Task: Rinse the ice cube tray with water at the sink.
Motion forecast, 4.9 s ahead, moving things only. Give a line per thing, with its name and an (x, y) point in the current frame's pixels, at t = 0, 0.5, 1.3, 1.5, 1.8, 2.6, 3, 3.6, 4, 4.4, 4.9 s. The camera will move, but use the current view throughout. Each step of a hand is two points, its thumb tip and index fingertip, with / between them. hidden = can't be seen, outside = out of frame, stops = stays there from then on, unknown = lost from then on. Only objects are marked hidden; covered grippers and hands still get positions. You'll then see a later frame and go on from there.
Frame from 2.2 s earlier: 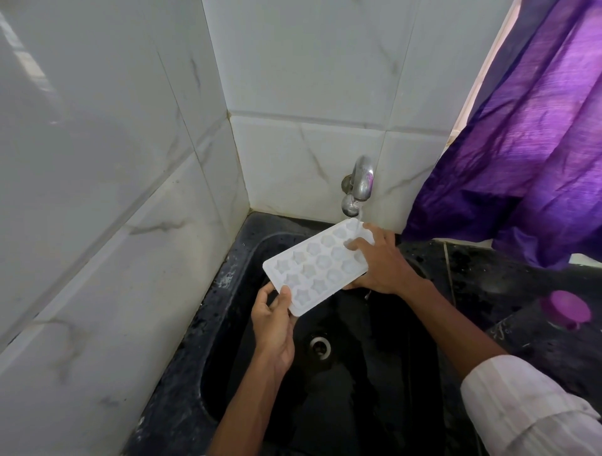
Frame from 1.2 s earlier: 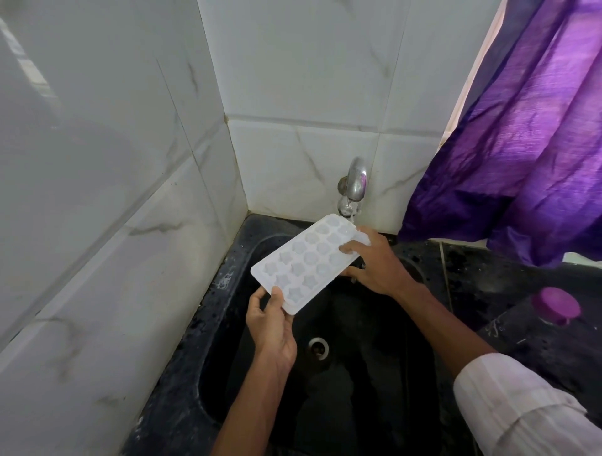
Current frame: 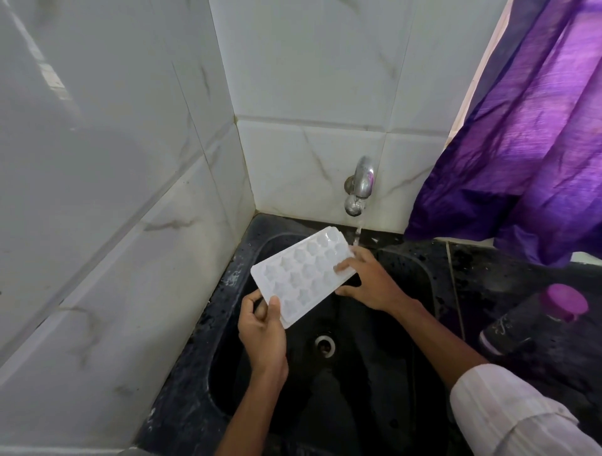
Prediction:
white ice cube tray: (305, 275) (292, 298) (350, 269) (352, 271) (352, 271) (349, 267) (350, 268) (352, 265) (349, 262) (344, 255) (340, 252)
left hand: (274, 298)/(271, 291) (269, 329)/(282, 313) (311, 286)/(311, 282) (311, 287)/(311, 283) (310, 288)/(308, 283) (308, 281)/(307, 275) (310, 282)/(308, 276) (313, 280)/(311, 273) (311, 275)/(309, 270) (307, 269)/(305, 264) (305, 266)/(303, 260)
right hand: (337, 293)/(337, 271) (336, 304)/(336, 292) (381, 269)/(385, 255) (364, 266)/(366, 250) (350, 263)/(350, 248) (348, 258)/(352, 244) (350, 258)/(351, 244) (351, 254)/(354, 242) (348, 251)/(352, 239) (350, 256)/(357, 245) (346, 255)/(351, 245)

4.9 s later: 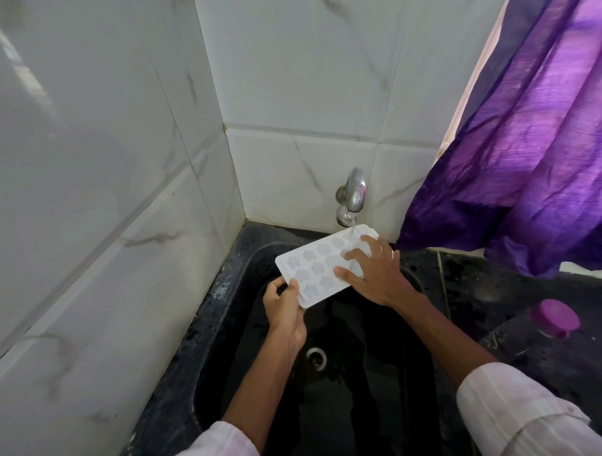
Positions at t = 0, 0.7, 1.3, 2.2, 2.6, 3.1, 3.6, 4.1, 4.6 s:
white ice cube tray: (332, 265) (333, 267) (332, 267) (323, 258) (322, 257) (324, 260) (325, 262) (328, 263) (327, 272)
right hand: (338, 268)/(343, 256) (340, 268)/(342, 255) (341, 268)/(344, 257) (338, 275)/(344, 261) (340, 275)/(342, 259) (342, 281)/(344, 264) (344, 281)/(347, 265) (348, 281)/(350, 266) (344, 298)/(353, 279)

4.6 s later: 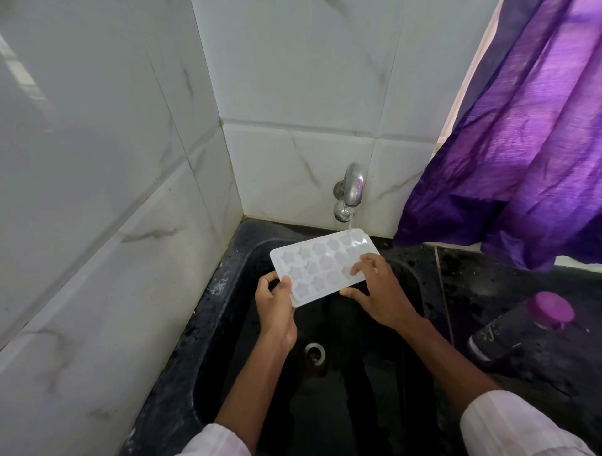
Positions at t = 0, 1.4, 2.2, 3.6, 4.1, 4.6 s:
white ice cube tray: (325, 267) (331, 300) (315, 282) (307, 284) stops
left hand: (287, 278)/(285, 272) (318, 290)/(316, 256) (266, 288)/(275, 282) (259, 295)/(257, 276) stops
right hand: (342, 293)/(351, 274) (330, 312)/(333, 299) (341, 280)/(351, 276) (352, 261)/(339, 253) (353, 259)/(342, 249) (354, 257)/(341, 248)

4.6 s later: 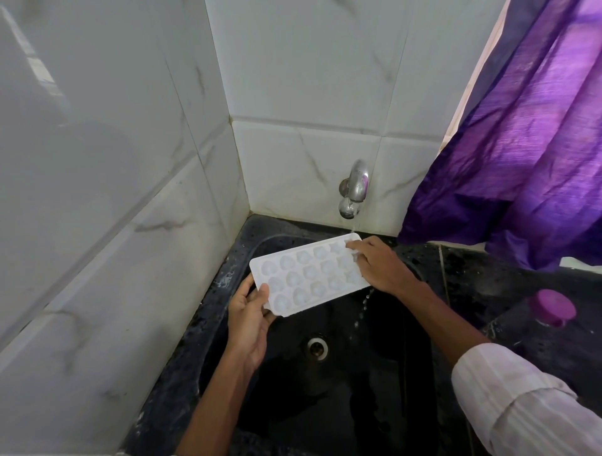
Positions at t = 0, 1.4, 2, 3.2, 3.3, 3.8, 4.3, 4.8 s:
white ice cube tray: (312, 274) (304, 266) (304, 266) (307, 266) (307, 265) (305, 270) (303, 257) (304, 259)
right hand: (358, 253)/(346, 244) (340, 255)/(342, 247) (341, 256)/(343, 248) (343, 255)/(347, 246) (343, 254)/(346, 244) (342, 258)/(343, 246) (341, 252)/(350, 242) (337, 255)/(348, 241)

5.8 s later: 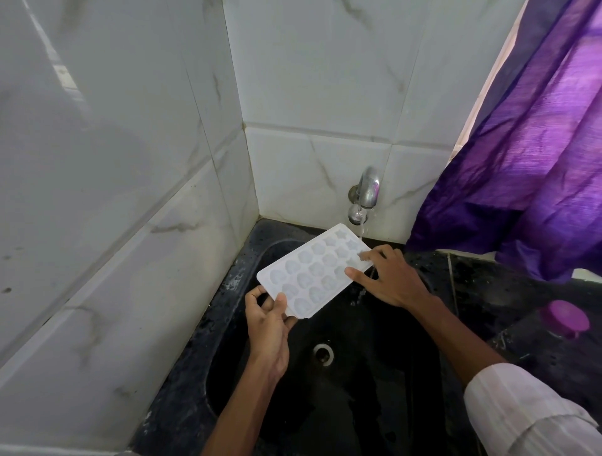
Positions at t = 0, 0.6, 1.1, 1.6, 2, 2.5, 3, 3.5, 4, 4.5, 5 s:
white ice cube tray: (316, 271) (318, 272) (316, 278) (325, 330) (324, 348) (330, 284) (337, 277) stops
left hand: (282, 296)/(272, 284) (285, 296)/(274, 284) (283, 297)/(275, 285) (293, 357)/(305, 350) (297, 367)/(308, 367) (292, 298)/(288, 292) (297, 291)/(292, 285) (301, 294)/(296, 286) (299, 293)/(294, 285) stops
right hand: (348, 269)/(359, 257) (350, 270)/(359, 258) (349, 285)/(355, 273) (353, 325)/(354, 328) (371, 321)/(372, 324) (367, 280)/(370, 265) (365, 262)/(360, 254) (361, 260)/(359, 257) (356, 262)/(358, 255) stops

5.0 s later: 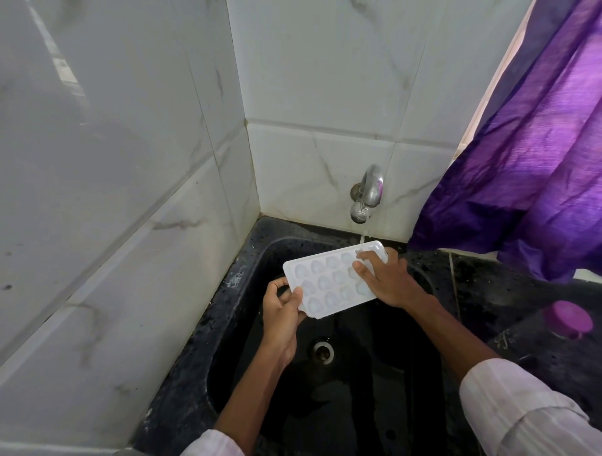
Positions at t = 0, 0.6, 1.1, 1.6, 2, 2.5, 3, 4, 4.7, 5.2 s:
white ice cube tray: (340, 279) (338, 279) (335, 272) (335, 265) (337, 265) (335, 262) (333, 262) (331, 266) (327, 258) (327, 260)
left hand: (299, 289)/(294, 281) (297, 290)/(292, 282) (296, 285)/(291, 277) (297, 281)/(292, 273) (299, 279)/(293, 272) (297, 277)/(291, 269) (296, 276)/(290, 268) (293, 282)/(288, 274) (290, 275)/(285, 269) (291, 277)/(285, 270)

